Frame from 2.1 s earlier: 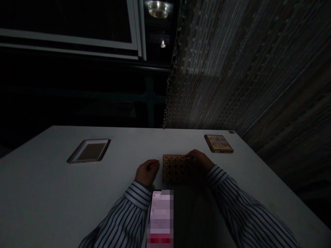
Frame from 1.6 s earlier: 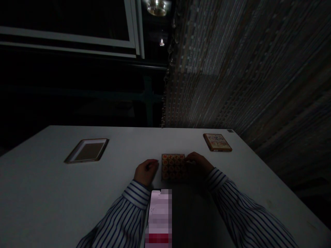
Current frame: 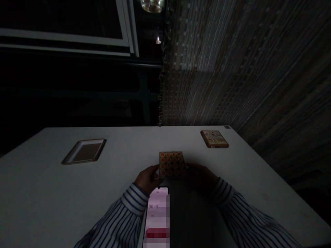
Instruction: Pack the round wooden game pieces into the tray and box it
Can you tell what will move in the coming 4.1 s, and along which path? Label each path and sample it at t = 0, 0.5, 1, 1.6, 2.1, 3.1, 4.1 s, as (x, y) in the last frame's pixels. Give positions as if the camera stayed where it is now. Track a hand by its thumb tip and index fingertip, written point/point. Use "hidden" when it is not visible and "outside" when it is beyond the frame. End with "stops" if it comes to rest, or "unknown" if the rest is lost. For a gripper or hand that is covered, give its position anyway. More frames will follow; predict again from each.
tray of round wooden game pieces: (172, 165) (171, 163) (169, 158) stops
printed Chinese chess box lid: (85, 152) (85, 152) (85, 152) (85, 152) (85, 151) (114, 154) (161, 141)
left hand: (161, 179)/(161, 166) (159, 177)/(162, 163) (156, 172)/(156, 160) (74, 167)/(70, 164) (67, 160)/(65, 159) (88, 152)/(92, 149) (147, 146)/(144, 131)
right hand: (186, 176)/(181, 166) (184, 172)/(177, 164) (184, 166)/(180, 155) (117, 151)/(117, 146) (100, 138)/(103, 142) (133, 148)/(131, 141) (175, 145)/(171, 140)

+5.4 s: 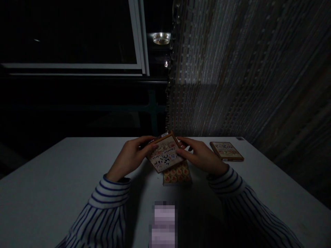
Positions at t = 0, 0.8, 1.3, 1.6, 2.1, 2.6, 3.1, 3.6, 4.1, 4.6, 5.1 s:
printed Chinese chess box lid: (165, 152) (170, 151) (171, 148) (170, 143) (162, 133) (165, 137) (172, 144) (175, 149) stops
left hand: (157, 146)/(158, 140) (157, 145)/(155, 131) (158, 148)/(161, 141) (154, 143)/(155, 139) (148, 137)/(151, 137) (150, 135)/(152, 137) (159, 142)/(160, 136) (164, 148)/(165, 144) (165, 151)/(168, 150) (164, 151)/(166, 148) (165, 152)/(168, 152)
right hand: (178, 150)/(175, 137) (183, 149)/(179, 139) (186, 143)/(184, 130) (189, 139)/(186, 132) (181, 148)/(181, 130) (181, 150)/(175, 140) (188, 145)/(183, 136) (188, 147)/(184, 142) (189, 151)/(184, 146) (188, 150)/(184, 146) (189, 153)/(185, 149)

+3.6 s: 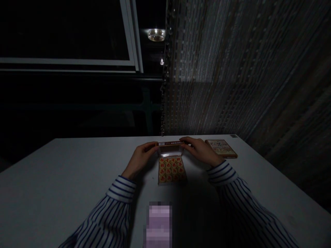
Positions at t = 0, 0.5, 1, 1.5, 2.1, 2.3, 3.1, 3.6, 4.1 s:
printed Chinese chess box lid: (170, 148) (171, 150) (170, 149) (171, 150) (172, 157) (171, 162) (172, 169) stops
left hand: (159, 147)/(160, 143) (160, 150)/(163, 149) (159, 150)/(161, 147) (160, 152)/(163, 151) (159, 160)/(162, 158) (159, 166)/(162, 161) (161, 185)/(166, 174) (163, 185)/(167, 175) (168, 168)/(167, 158)
right hand: (183, 145)/(179, 140) (184, 149)/(180, 145) (183, 149)/(179, 145) (184, 151)/(180, 147) (185, 160)/(181, 153) (186, 166)/(182, 159) (188, 183)/(182, 176) (184, 182)/(178, 174) (176, 168)/(174, 155)

